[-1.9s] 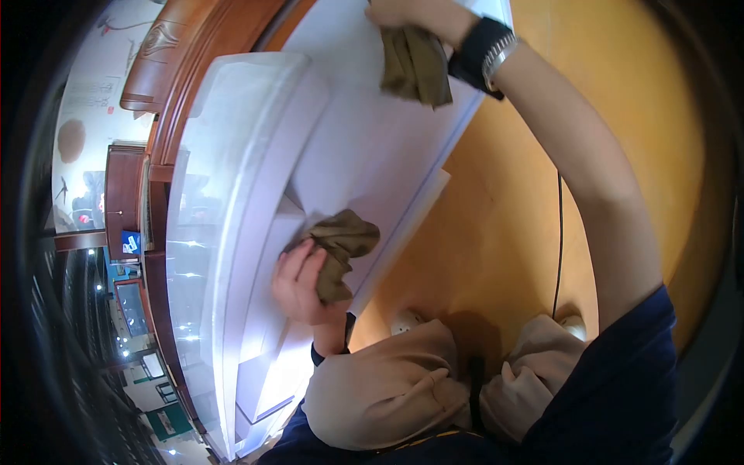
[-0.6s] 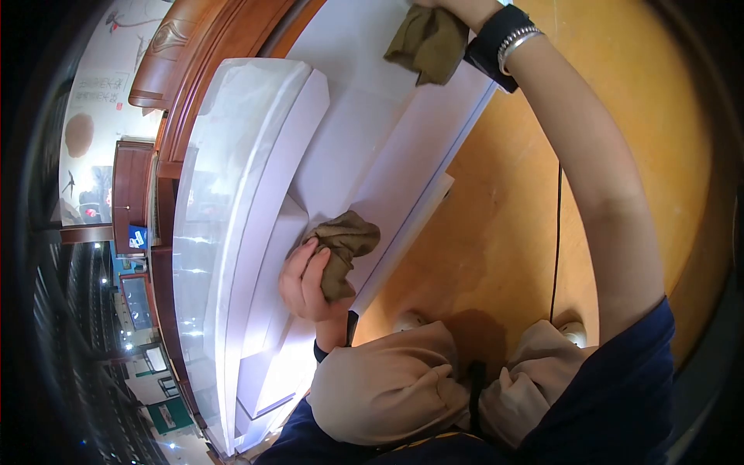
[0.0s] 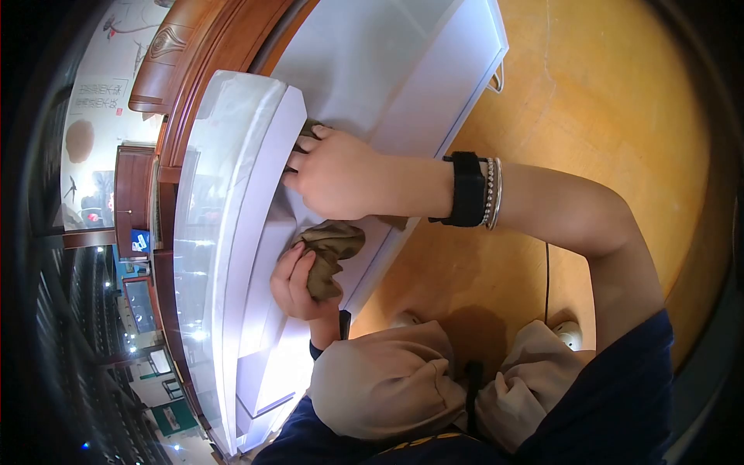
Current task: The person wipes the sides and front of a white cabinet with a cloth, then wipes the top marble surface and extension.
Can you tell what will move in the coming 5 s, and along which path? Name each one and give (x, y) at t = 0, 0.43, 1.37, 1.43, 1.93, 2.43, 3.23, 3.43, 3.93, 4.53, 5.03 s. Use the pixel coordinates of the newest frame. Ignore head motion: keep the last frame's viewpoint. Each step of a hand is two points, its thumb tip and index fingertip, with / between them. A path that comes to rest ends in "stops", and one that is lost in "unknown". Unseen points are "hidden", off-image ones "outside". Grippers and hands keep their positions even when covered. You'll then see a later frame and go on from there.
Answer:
olive-brown cloth: (328, 250) (330, 250) (185, 388) (168, 380) (204, 361) (203, 378) (210, 377) (212, 400) (196, 350) (203, 359) (202, 378)
olive-brown cloth: (312, 134) (438, 70) (491, 10) (493, 9) (503, 11) (507, 7) outside outside (185, 161) (192, 159) (229, 138)
left hand: (318, 260)/(309, 252) (318, 258)/(311, 251) (179, 405)/(157, 413) (167, 398)/(144, 396) (205, 389)/(194, 368) (198, 386)/(192, 373) (211, 391)/(199, 383) (211, 405)/(205, 403) (194, 366)/(188, 353) (197, 378)/(193, 358) (198, 390)/(194, 385)
right hand: (315, 185)/(303, 172) (395, 14)/(392, 2) outside outside outside outside outside outside (189, 181)/(201, 173) (192, 146)/(196, 149) (226, 122)/(220, 123)

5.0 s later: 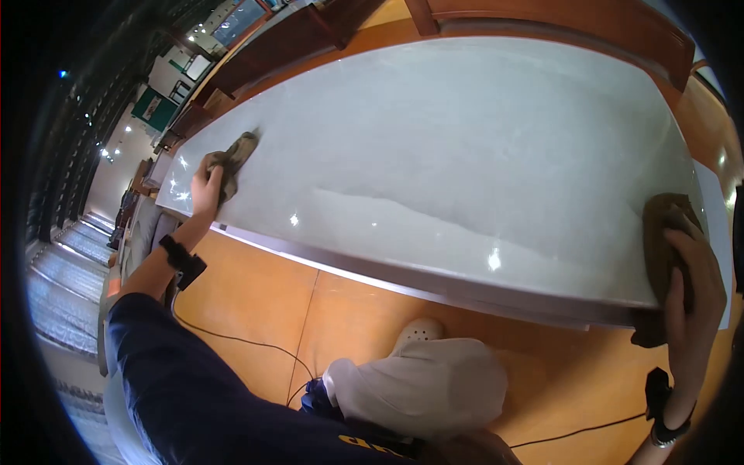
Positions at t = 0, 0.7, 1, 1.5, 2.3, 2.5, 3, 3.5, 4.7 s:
olive-brown cloth: (235, 160) (238, 168) (248, 178) (264, 186) (270, 184) (271, 185) (267, 188) (267, 185) (536, 107)
olive-brown cloth: (665, 250) (662, 209) (666, 216) (669, 222) (348, 119) (360, 133) (564, 162) (549, 128) (599, 92)
left hand: (218, 166)/(219, 155) (222, 180)/(225, 157) (237, 189)/(236, 165) (256, 199)/(250, 171) (262, 201)/(254, 173) (264, 204)/(255, 173) (259, 207)/(252, 173) (269, 201)/(255, 176) (526, 122)/(521, 88)
right hand: (684, 272)/(678, 237) (671, 241)/(665, 195) (664, 242)/(667, 207) (663, 244)/(669, 206) (318, 149)/(314, 131) (366, 103)/(353, 83) (597, 102)/(605, 91) (586, 104)/(596, 84) (579, 100)/(594, 81)

